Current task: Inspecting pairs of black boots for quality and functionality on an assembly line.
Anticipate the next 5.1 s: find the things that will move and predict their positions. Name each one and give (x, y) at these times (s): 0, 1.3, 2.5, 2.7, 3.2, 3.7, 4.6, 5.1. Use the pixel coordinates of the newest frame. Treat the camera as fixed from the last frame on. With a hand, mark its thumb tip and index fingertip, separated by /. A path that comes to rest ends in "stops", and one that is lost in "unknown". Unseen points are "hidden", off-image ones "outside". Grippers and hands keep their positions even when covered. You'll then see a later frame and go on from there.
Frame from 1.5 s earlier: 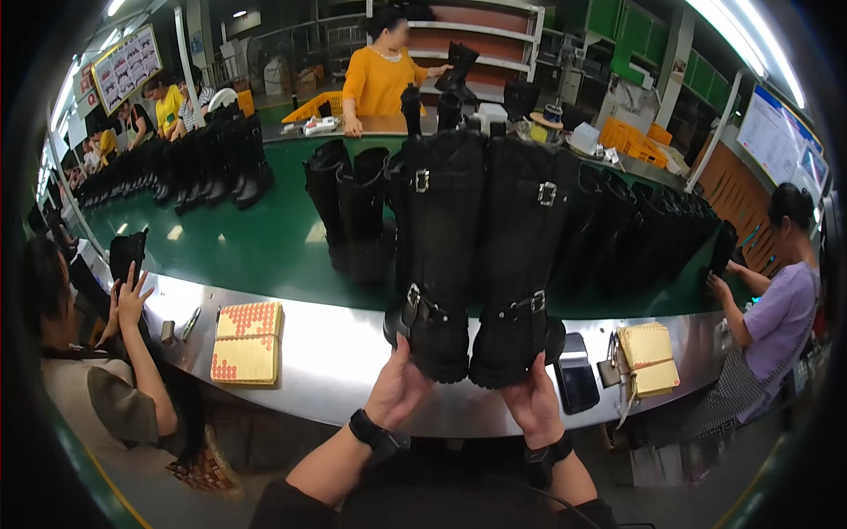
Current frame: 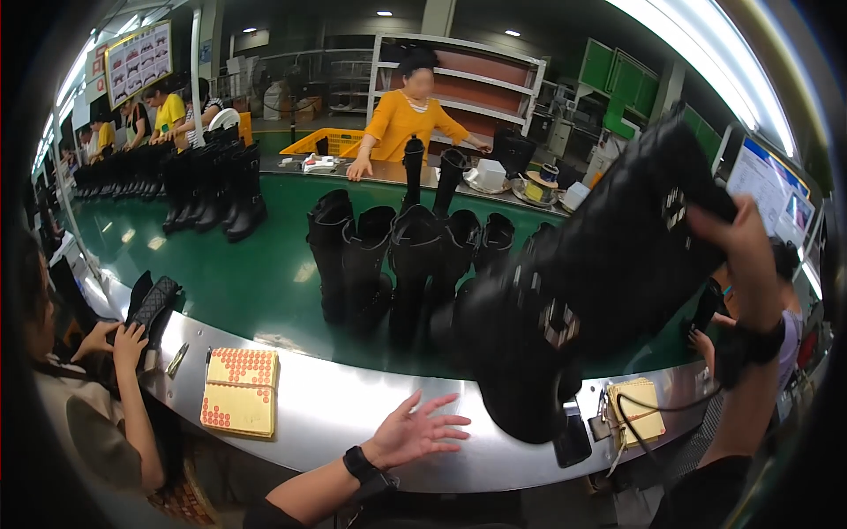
tall black buckled boot: (582, 271) (500, 203) stops
tall black buckled boot: (622, 291) (463, 199) stops
tall black buckled boot: (413, 275) (413, 275) (447, 384) (424, 362) (436, 392) (439, 391) (392, 452) (390, 413)
tall black buckled boot: (453, 264) (453, 264) (506, 355) (512, 374) (546, 391) (552, 384) stops
left hand: (419, 392)/(459, 400) (374, 382)/(395, 384) (439, 433)/(412, 380) (427, 432)/(411, 397) (446, 460)/(362, 399) (448, 491)/(455, 478) outside (372, 519)/(395, 490)
right hand: (685, 222)/(681, 204) (503, 146)/(516, 148) (488, 421)/(504, 387) (552, 380)/(544, 363) (596, 408)/(596, 378) (456, 412)/(447, 389) (432, 467)/(420, 406) (429, 453)/(426, 381)

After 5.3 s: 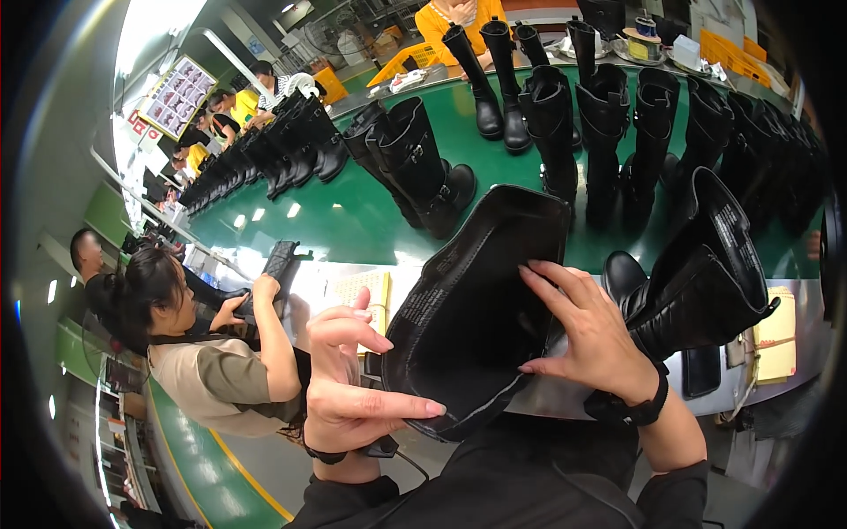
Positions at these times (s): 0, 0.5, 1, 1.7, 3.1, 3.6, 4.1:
tall black buckled boot: (476, 311) (473, 302) (471, 324) (505, 322) (497, 325) (466, 318) (453, 295)
small metal thread snips: hidden hidden hidden hidden hidden (506, 367) (436, 320)
left hand: (432, 426)/(431, 409) (440, 414)/(431, 386) (456, 421)/(449, 414) (467, 412)/(464, 421) (438, 325)/(425, 283) (383, 343)/(396, 273) (370, 341)/(383, 263)
right hand: (537, 365)/(529, 271) (538, 362)/(532, 268) (516, 363)/(513, 328) (476, 365)/(482, 348) unknown

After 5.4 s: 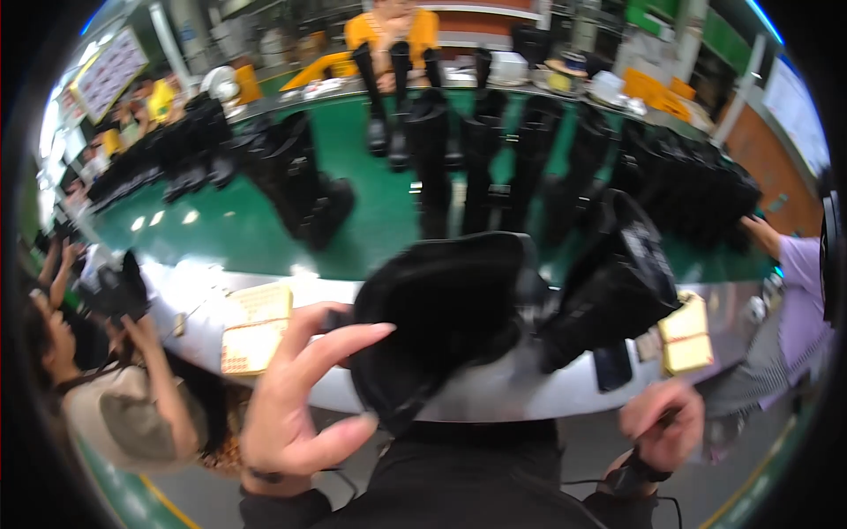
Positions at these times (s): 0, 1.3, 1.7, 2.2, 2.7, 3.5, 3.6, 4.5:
tall black buckled boot: (443, 324) (374, 293) (374, 293) (374, 293) (374, 293) (374, 293) (374, 293) (421, 296)
tall black buckled boot: (609, 284) (609, 327) (608, 306) (595, 291) (588, 288) (596, 285) stops
left hand: (372, 421)/(372, 326) (560, 311)/(554, 269) (560, 275)/(551, 268) (536, 356)/(519, 348) (538, 349)/(535, 371) (457, 427)/(429, 425) (420, 412)/(391, 412) (425, 365)/(407, 333)
right hand: (681, 416)/(645, 407) (660, 415)/(644, 404) (678, 394)/(669, 385) (549, 380)/(551, 340) (546, 359)/(548, 340) (558, 360)/(576, 333) (566, 379)/(583, 370) (452, 326)/(464, 348)

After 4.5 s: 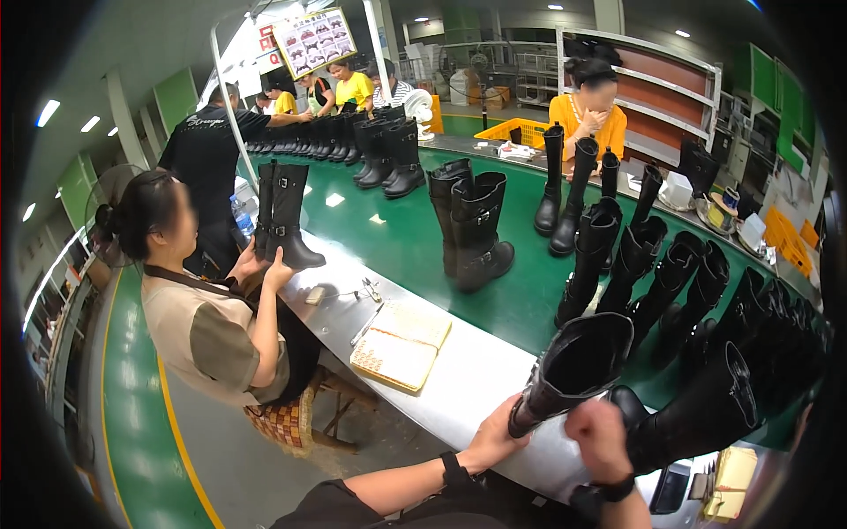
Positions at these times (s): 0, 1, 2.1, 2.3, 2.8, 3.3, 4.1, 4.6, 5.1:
tall black buckled boot: (572, 374) (514, 363) (530, 371) (528, 375) (612, 473) (619, 454) (626, 329) stops
tall black buckled boot: (688, 417) (669, 412) (688, 425) (688, 425) (679, 473) (698, 463) (697, 355) (697, 346) (693, 352)
left hand: (528, 432)/(527, 401) (541, 415)/(548, 402) (560, 418)/(578, 411) (558, 420)/(577, 413) (573, 386)/(593, 372) (575, 392)/(600, 401) (567, 391)/(585, 383) (572, 391)/(590, 385) (575, 395)/(582, 377)
right hand: (583, 407)/(582, 427) (617, 447)/(626, 430) (629, 446)/(631, 425) (630, 449)/(627, 426) (625, 443)/(625, 420) (649, 436)/(634, 417) (675, 446)/(667, 423) (677, 443)/(668, 422) (670, 443)/(664, 424)

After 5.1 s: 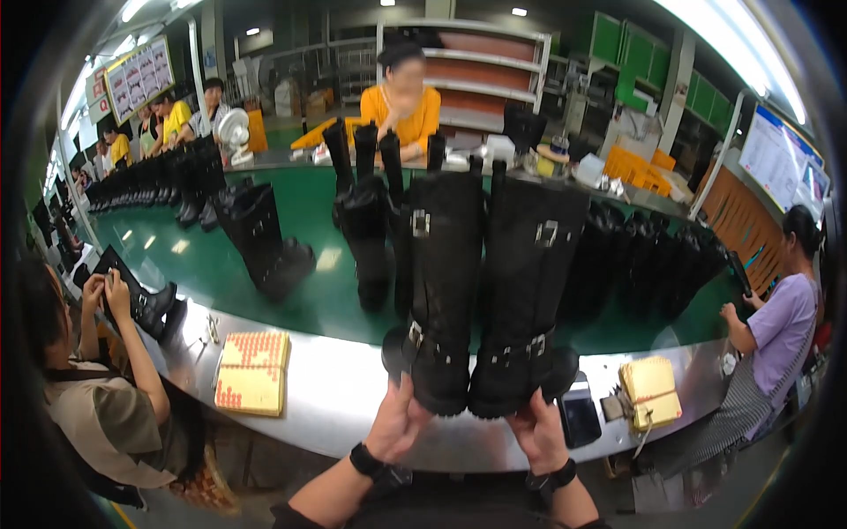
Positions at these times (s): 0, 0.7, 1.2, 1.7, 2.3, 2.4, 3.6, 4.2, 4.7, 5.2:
tall black buckled boot: (439, 294) (489, 320) (488, 386) (503, 67) (491, 177) (490, 177) (469, 157) stops
tall black buckled boot: (525, 299) (561, 348) (528, 394) (526, 85) (476, 175) (475, 176) (448, 156) stops
tall black buckled boot: (367, 242) (367, 242) (367, 242) (367, 242) (367, 242) (367, 242) (326, 243) (382, 279) (469, 346) (479, 358)
tall black buckled boot: (408, 244) (408, 244) (408, 244) (408, 244) (408, 244) (408, 244) (360, 247) (426, 258) (525, 331) (513, 316)
left hand: (405, 375)/(414, 355) (433, 382)/(468, 382) (432, 414)/(462, 415) (368, 373)/(396, 375) (363, 375)/(387, 378) (363, 374)/(387, 378) (356, 259)/(342, 256) (396, 334)/(380, 322) (455, 425)/(457, 383) (458, 429)/(423, 365)
right hand: (538, 389)/(525, 373) (607, 401)/(688, 243) (522, 383)/(502, 331) (579, 30)/(594, 42) (492, 153)/(506, 144) (490, 152)/(503, 143) (575, 357)/(576, 353) (443, 419)/(458, 332) (470, 403)/(474, 378) (470, 423)/(489, 378)

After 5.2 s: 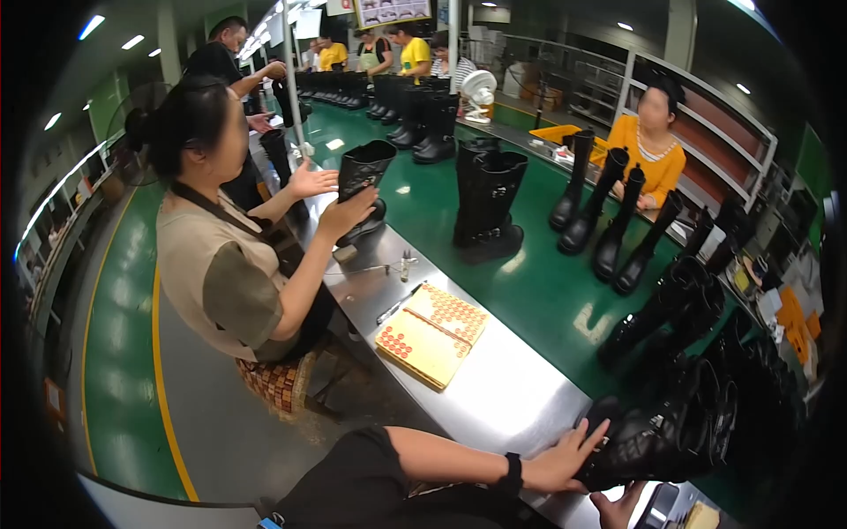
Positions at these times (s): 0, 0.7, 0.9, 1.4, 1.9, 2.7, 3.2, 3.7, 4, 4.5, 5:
tall black buckled boot: (642, 436) (655, 442) (646, 445) (654, 457) (613, 438) (602, 478) (608, 467) (606, 471) (604, 466) (651, 476) (672, 437)
tall black buckled boot: (688, 417) (709, 409) (697, 425) (693, 443) (664, 466) (658, 503) (662, 492) (662, 498) (662, 492) (684, 470) (701, 427)
left hand: (582, 486)/(603, 419) (497, 236)/(559, 223) (500, 206)/(547, 215) (553, 146)/(559, 152) (538, 225)/(530, 217) (541, 228)/(537, 217) (544, 231)/(539, 218) (544, 226)/(537, 217) (537, 225)/(534, 217) (574, 252)/(569, 254) (631, 499)/(648, 427)
right hand: (595, 487)/(635, 457) (624, 463)/(654, 448) (622, 465)/(653, 450) (623, 486)/(656, 470) (623, 475)/(626, 469) outside (616, 503)/(607, 502) (614, 500)/(612, 496) (615, 493)/(619, 486) (622, 485)/(643, 467) (619, 477)/(667, 448)

